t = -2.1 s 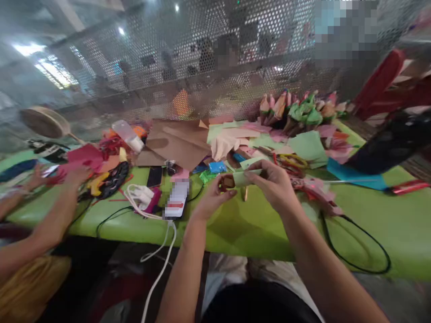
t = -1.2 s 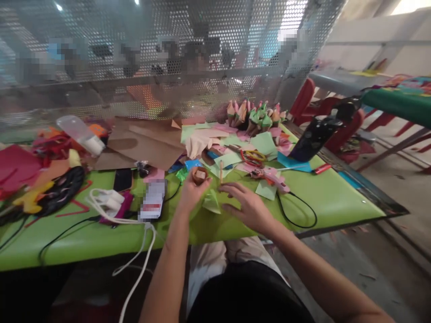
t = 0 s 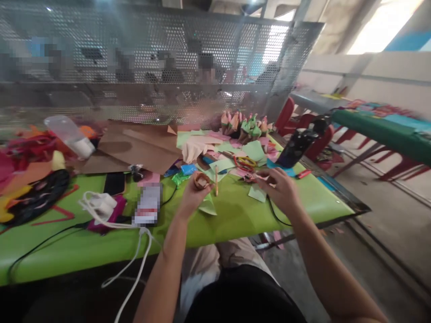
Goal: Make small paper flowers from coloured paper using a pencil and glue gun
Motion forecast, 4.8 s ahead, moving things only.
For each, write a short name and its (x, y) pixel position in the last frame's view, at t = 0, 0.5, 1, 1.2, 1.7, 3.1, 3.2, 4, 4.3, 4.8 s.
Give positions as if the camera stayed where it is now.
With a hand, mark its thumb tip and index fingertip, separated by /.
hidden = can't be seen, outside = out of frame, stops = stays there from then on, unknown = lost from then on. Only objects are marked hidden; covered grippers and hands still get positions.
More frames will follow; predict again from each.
pink hot glue gun: (261, 179) (262, 179) (271, 167) (263, 166) (240, 178) hidden hidden (255, 193) stops
right hand: (257, 178)/(255, 176) (262, 185)/(268, 185) (265, 179)/(266, 172) (260, 179)/(260, 174) (235, 186)/(245, 187) (214, 178)/(219, 182) (215, 177)/(216, 181) (209, 183)/(204, 188) (212, 184)/(208, 187) (210, 188)/(201, 186)

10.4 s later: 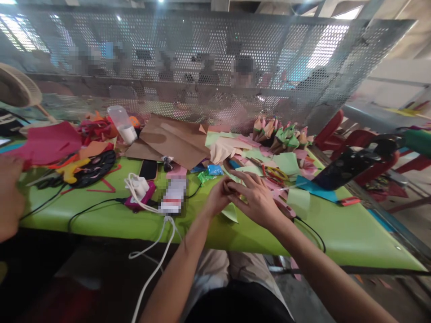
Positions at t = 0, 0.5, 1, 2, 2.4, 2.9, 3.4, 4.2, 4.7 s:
right hand: (230, 194)/(225, 189) (234, 193)/(228, 185) (237, 187)/(232, 185) (229, 194)/(222, 189) (233, 191)/(227, 186) (235, 187)/(231, 184) (233, 188)/(230, 183) (229, 192)/(222, 185) (235, 189)/(231, 186)

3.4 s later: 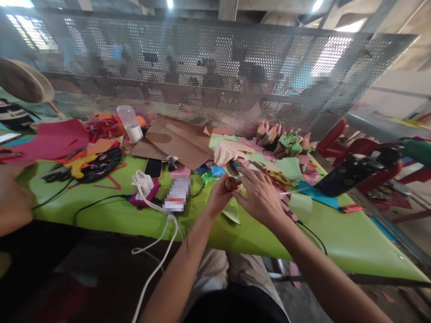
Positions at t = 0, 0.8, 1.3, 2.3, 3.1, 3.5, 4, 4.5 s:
pink hot glue gun: (288, 209) (288, 209) (284, 206) (279, 201) (295, 182) (278, 178) (263, 181) (262, 181)
right hand: (236, 189)/(234, 184) (233, 193)/(226, 185) (239, 190)/(235, 186) (275, 204)/(284, 205) (289, 196)/(295, 198) (266, 187)/(269, 196) (256, 190)/(266, 198) (256, 189)/(256, 191)

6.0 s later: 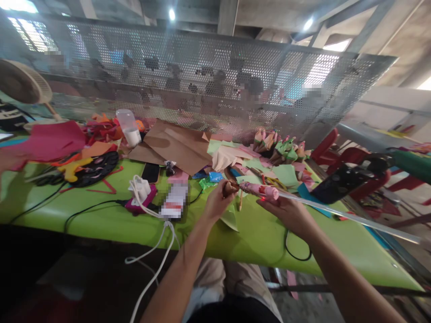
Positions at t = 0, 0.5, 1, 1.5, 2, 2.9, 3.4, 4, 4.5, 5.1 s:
brown rolled paper flower: (230, 188) (229, 188) (229, 188) (230, 188) (231, 189) (226, 186) (225, 185) (221, 183) (225, 185) (223, 187)
small light green paper piece: (230, 219) (230, 219) (230, 219) (230, 219) (230, 219) (230, 219) (230, 219) (231, 220) (250, 185) (243, 186)
pink hot glue gun: (261, 190) (263, 191) (262, 191) (261, 191) (257, 189) (272, 190) (280, 199) (288, 205) stops
left hand: (235, 194)/(233, 187) (234, 194)/(233, 186) (235, 193)/(233, 186) (235, 194)/(233, 186) (237, 196)/(236, 186) (233, 190)/(229, 185) (234, 188)/(228, 184) (233, 185)/(226, 180) (238, 192)/(234, 188) (239, 193)/(230, 190)
right hand: (256, 199)/(258, 203) (257, 200)/(258, 201) (258, 200)/(259, 201) (257, 199)/(259, 202) (253, 197)/(253, 199) (263, 197)/(270, 207) (272, 199)/(283, 208) (232, 221)/(233, 212) (244, 194)/(248, 198) (247, 187)/(242, 185)

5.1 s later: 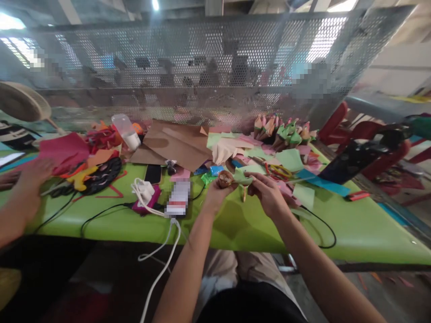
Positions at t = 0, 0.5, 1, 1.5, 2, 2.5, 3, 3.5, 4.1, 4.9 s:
left hand: (241, 184)/(232, 182) (240, 182)/(231, 185) (240, 186)/(232, 187) (239, 185)/(232, 181) (237, 187)/(231, 183) (239, 185)/(234, 181) (236, 180)/(235, 185) (231, 176)/(234, 183) stops
right hand: (248, 178)/(244, 176) (238, 182)/(240, 174) (240, 188)/(238, 177) (248, 179)/(249, 171) (239, 181)/(240, 175) (239, 180)/(241, 177) (239, 185)/(237, 184) (242, 185)/(237, 178) (248, 183)/(238, 184) (247, 180)/(242, 177)

